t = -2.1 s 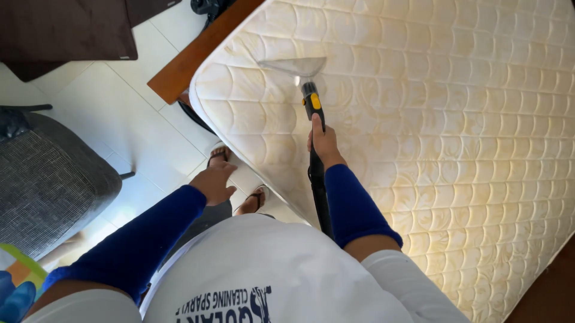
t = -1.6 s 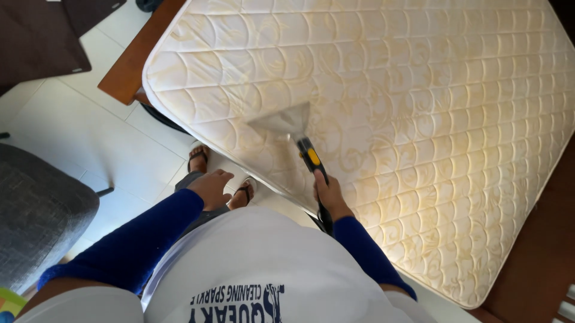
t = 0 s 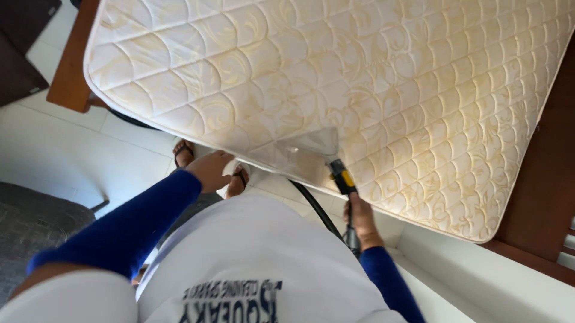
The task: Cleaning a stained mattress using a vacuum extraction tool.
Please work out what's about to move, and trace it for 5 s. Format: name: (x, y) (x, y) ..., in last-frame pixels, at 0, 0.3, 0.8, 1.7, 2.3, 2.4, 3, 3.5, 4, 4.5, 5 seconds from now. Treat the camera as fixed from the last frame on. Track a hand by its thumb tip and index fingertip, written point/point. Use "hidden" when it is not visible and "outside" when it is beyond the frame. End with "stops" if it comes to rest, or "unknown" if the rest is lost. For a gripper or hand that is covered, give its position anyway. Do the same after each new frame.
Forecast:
black and yellow extraction wand with clear nozzle: (341, 177) (400, 76) (362, 130) (229, 118) (309, 152) (329, 157) (410, 195) (466, 93) (445, 105) (399, 183) (328, 46)
left hand: (228, 178)/(229, 158) (186, 187)/(179, 165) (206, 188)/(202, 167) (223, 118)/(234, 113) (303, 150)/(310, 148) (323, 158)/(331, 156) (400, 191)/(407, 191) (389, 113)/(402, 87) (324, 103)/(331, 86) (396, 205)/(398, 203) (329, 71)/(332, 67)
right hand: (356, 190)/(348, 205) (414, 87)/(391, 108) (366, 141)/(350, 158) (243, 129)/(254, 136) (322, 164)/(326, 164) (342, 171)/(345, 171) (419, 207)/(417, 215) (479, 106)/(462, 122) (443, 114)/(429, 130) (395, 203)/(385, 211) (330, 71)/(319, 82)

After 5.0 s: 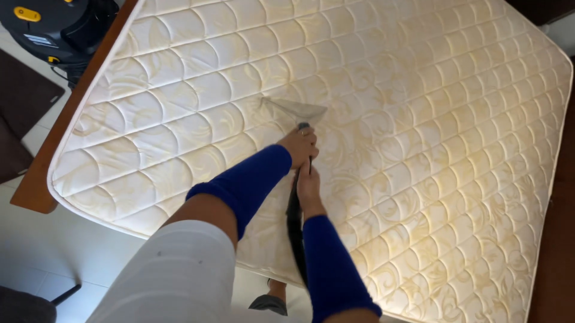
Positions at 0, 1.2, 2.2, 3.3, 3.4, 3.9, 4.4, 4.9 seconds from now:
black and yellow extraction wand with clear nozzle: (305, 139) (233, 87) (255, 93) (242, 114) (246, 114) (249, 110) (234, 108) (250, 202)
left hand: (307, 163)/(310, 159) (72, 96)/(59, 78) (57, 45)/(53, 24) (48, 59)/(39, 25) (52, 52)/(54, 21) (61, 45)/(67, 25) (196, 120)/(221, 108) (247, 214)/(255, 209)
right hand: (308, 163)/(298, 173) (236, 103)/(227, 127) (264, 96)/(252, 122) (247, 126)/(235, 148) (250, 126)/(237, 148) (252, 119)/(239, 141) (234, 120)/(225, 144) (244, 216)/(244, 230)

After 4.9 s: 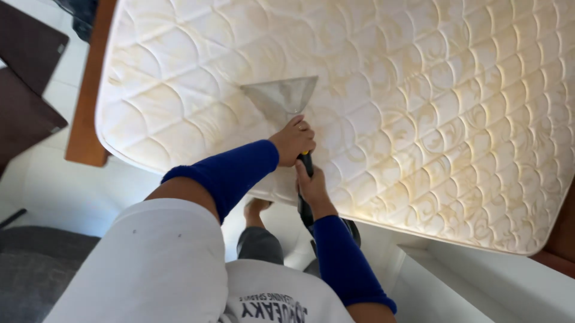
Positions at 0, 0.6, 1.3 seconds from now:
black and yellow extraction wand with clear nozzle: (302, 147) (317, 210) (231, 163)
left hand: (299, 159)/(307, 154) (313, 210)/(320, 208) (224, 166)/(233, 158)
right hand: (298, 162)/(298, 175) (322, 229)/(323, 231) (250, 177)/(258, 184)

